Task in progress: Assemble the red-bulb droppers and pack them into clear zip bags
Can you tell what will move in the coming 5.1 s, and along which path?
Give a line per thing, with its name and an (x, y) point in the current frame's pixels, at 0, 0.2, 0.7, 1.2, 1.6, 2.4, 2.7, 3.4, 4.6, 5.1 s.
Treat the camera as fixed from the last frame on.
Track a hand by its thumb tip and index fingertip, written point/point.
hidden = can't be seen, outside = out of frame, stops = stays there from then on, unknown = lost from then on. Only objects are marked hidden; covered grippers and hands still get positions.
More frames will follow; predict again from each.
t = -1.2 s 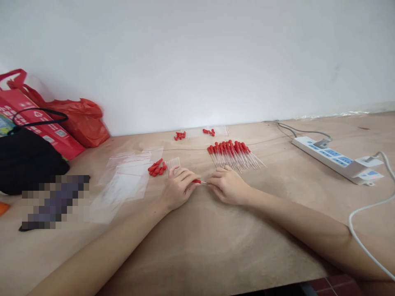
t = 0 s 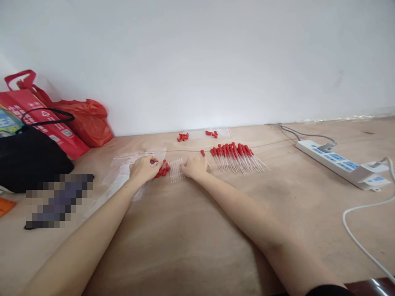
red rubber bulb: (153, 161) (153, 164) (157, 157) (202, 183) (202, 179) (204, 182) (204, 184) (204, 185) (202, 186) (210, 152)
clear glass dropper tube: hidden (183, 166) (186, 160) (224, 172) (219, 175) (216, 181) (215, 182) (214, 185) (213, 187) (212, 160)
left hand: (161, 162)/(158, 163) (162, 164)/(158, 166) (159, 159)/(158, 158) (198, 188)/(201, 184) (204, 181)/(205, 182) (206, 183)/(208, 186) (207, 185)/(208, 188) (208, 186)/(208, 188) (205, 187)/(205, 188) (185, 172)/(182, 162)
right hand: (182, 164)/(188, 164) (183, 165)/(186, 165) (189, 164)/(189, 164) (231, 175)/(224, 174) (225, 178)/(221, 178) (224, 182)/(216, 183) (227, 183)/(216, 184) (215, 184)/(214, 187) (217, 188)/(216, 189) (211, 157)/(212, 156)

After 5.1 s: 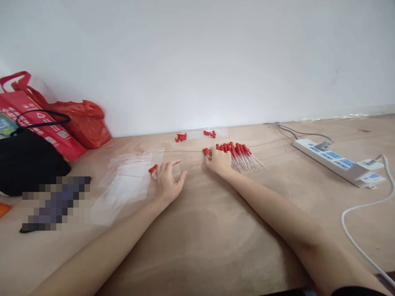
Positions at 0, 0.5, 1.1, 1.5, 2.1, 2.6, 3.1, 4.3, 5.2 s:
red rubber bulb: hidden (147, 163) (160, 167) (194, 176) (201, 181) (202, 181) (203, 188) (213, 151) hidden
clear glass dropper tube: hidden hidden (175, 169) (204, 162) (216, 177) (213, 181) (214, 187) (218, 159) hidden
left hand: (183, 173)/(180, 163) (155, 166)/(153, 166) (168, 166)/(162, 170) (190, 178)/(189, 177) (203, 183)/(203, 184) (203, 182)/(206, 182) (205, 188)/(205, 191) (193, 180)/(193, 172) (161, 160)/(161, 160)
right hand: (209, 157)/(210, 156) (195, 162)/(196, 162) (174, 168)/(180, 168) (209, 167)/(208, 167) (223, 180)/(221, 182) (220, 184)/(218, 185) (221, 186)/(219, 188) (217, 159)/(216, 158) (181, 166)/(186, 166)

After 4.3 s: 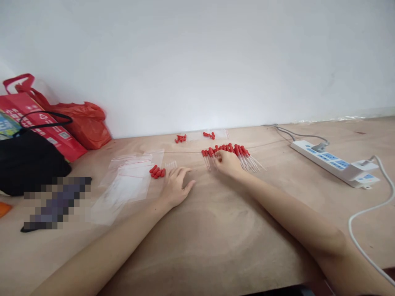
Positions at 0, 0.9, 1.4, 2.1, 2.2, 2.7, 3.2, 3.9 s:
red rubber bulb: hidden (156, 158) (148, 167) (195, 178) (197, 178) (198, 181) (199, 182) (200, 186)
clear glass dropper tube: hidden hidden (175, 168) (215, 169) (217, 171) (211, 179) (211, 182) (210, 184)
left hand: (193, 181)/(192, 173) (161, 161)/(161, 160) (157, 168)/(152, 175) (192, 176)/(195, 175) (197, 180)/(200, 180) (201, 183)/(202, 182) (203, 185)/(204, 183) (203, 186)/(204, 188)
right hand: (216, 159)/(215, 159) (181, 166)/(186, 167) (176, 169)/(179, 168) (215, 172)/(210, 170) (224, 175)/(217, 172) (219, 181)/(215, 180) (218, 183)/(212, 183) (219, 184)/(212, 185)

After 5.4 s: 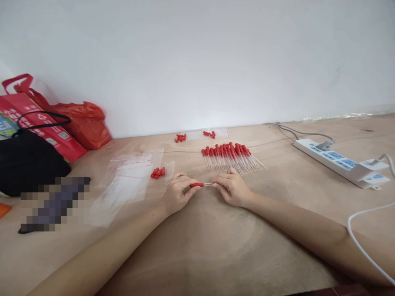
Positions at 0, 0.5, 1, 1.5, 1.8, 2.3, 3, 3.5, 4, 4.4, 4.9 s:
red rubber bulb: (196, 185) (196, 184) (214, 150) (210, 150) hidden hidden hidden hidden hidden hidden hidden
clear glass dropper tube: (209, 184) (209, 184) (218, 157) (212, 158) hidden hidden hidden hidden hidden hidden hidden
pile of red rubber bulbs: (158, 173) (158, 173) (158, 173) (158, 173) (166, 171) (183, 169) (183, 173) stops
bunch of clear glass tubes: (170, 172) (170, 172) (170, 172) (170, 172) (171, 172) (187, 171) (190, 169) stops
left hand: (199, 187)/(202, 187) (200, 185)/(200, 186) (197, 187)/(195, 189) (197, 188)/(196, 189) (171, 166)/(171, 164) (188, 169)/(186, 166) (179, 172)/(183, 169) (178, 173)/(182, 169) (177, 173)/(182, 169) (175, 170)/(179, 166) (176, 170)/(178, 163)
right hand: (214, 185)/(212, 187) (211, 184)/(210, 187) (218, 158)/(216, 154) (212, 157)/(212, 156) (198, 166)/(198, 165) (201, 170)/(203, 171) (200, 164)/(203, 164) (204, 168)/(209, 165) (203, 168)/(204, 168) (200, 166)/(202, 165) (197, 168)/(197, 168)

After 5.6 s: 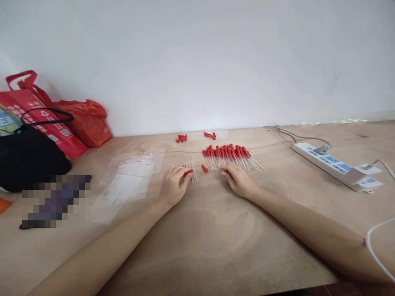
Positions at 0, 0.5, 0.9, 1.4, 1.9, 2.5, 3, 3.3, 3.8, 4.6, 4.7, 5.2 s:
red rubber bulb: (188, 173) (197, 182) (199, 187) (198, 190) (199, 191) (206, 155) (196, 161) stops
clear glass dropper tube: (219, 170) (210, 182) (209, 185) (210, 188) (208, 189) (213, 162) (210, 164) (208, 166) (205, 169) stops
red rubber bulb: (205, 168) (205, 168) (205, 168) (205, 168) (205, 168) (205, 168) (206, 162) (205, 166) (214, 169) (217, 170) (215, 171) (213, 176)
clear glass dropper tube: hidden hidden hidden hidden hidden hidden hidden hidden (192, 168) (196, 170) (198, 175) (200, 179)
left hand: (190, 174)/(192, 173) (199, 184)/(200, 183) (202, 188)/(201, 188) (204, 191)/(202, 192) (204, 191)/(202, 194) (184, 174)/(183, 170) (192, 178)/(192, 173) (192, 176)/(191, 170) (197, 170)/(193, 170) (191, 172)/(190, 174) (191, 177)/(189, 180) (193, 179)/(192, 183)
right hand: (223, 173)/(220, 172) (216, 184)/(210, 183) (215, 186)/(208, 186) (215, 188)/(211, 189) (209, 190)/(209, 193) (214, 164)/(211, 161) (203, 163)/(205, 163) (204, 167)/(206, 165) (213, 171)/(215, 171) (218, 173)/(216, 170) (217, 175)/(212, 171) (215, 179)/(207, 176)

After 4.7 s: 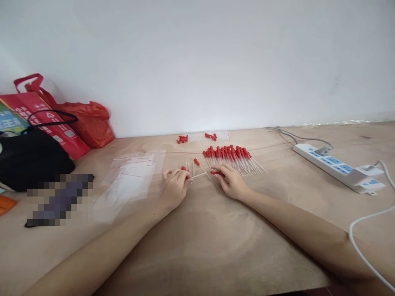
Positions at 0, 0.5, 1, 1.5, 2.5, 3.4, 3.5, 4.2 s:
red rubber bulb: (215, 172) (213, 177) (215, 178) (214, 181) (213, 187) (209, 152) (207, 151) hidden
clear glass dropper tube: (198, 176) (200, 180) (204, 179) (204, 182) (204, 187) (211, 169) (214, 168) hidden
left hand: (191, 177)/(190, 180) (193, 179)/(192, 184) (194, 182)/(202, 180) (196, 184)/(202, 183) (200, 188)/(202, 190) (189, 176)/(186, 171) (187, 176)/(185, 171) (189, 177)/(187, 175)
right hand: (217, 176)/(212, 172) (215, 180)/(208, 177) (213, 182)/(208, 180) (214, 184)/(207, 183) (208, 191)/(207, 189) (209, 154)/(208, 149) (206, 154)/(205, 150) (193, 168)/(197, 168)

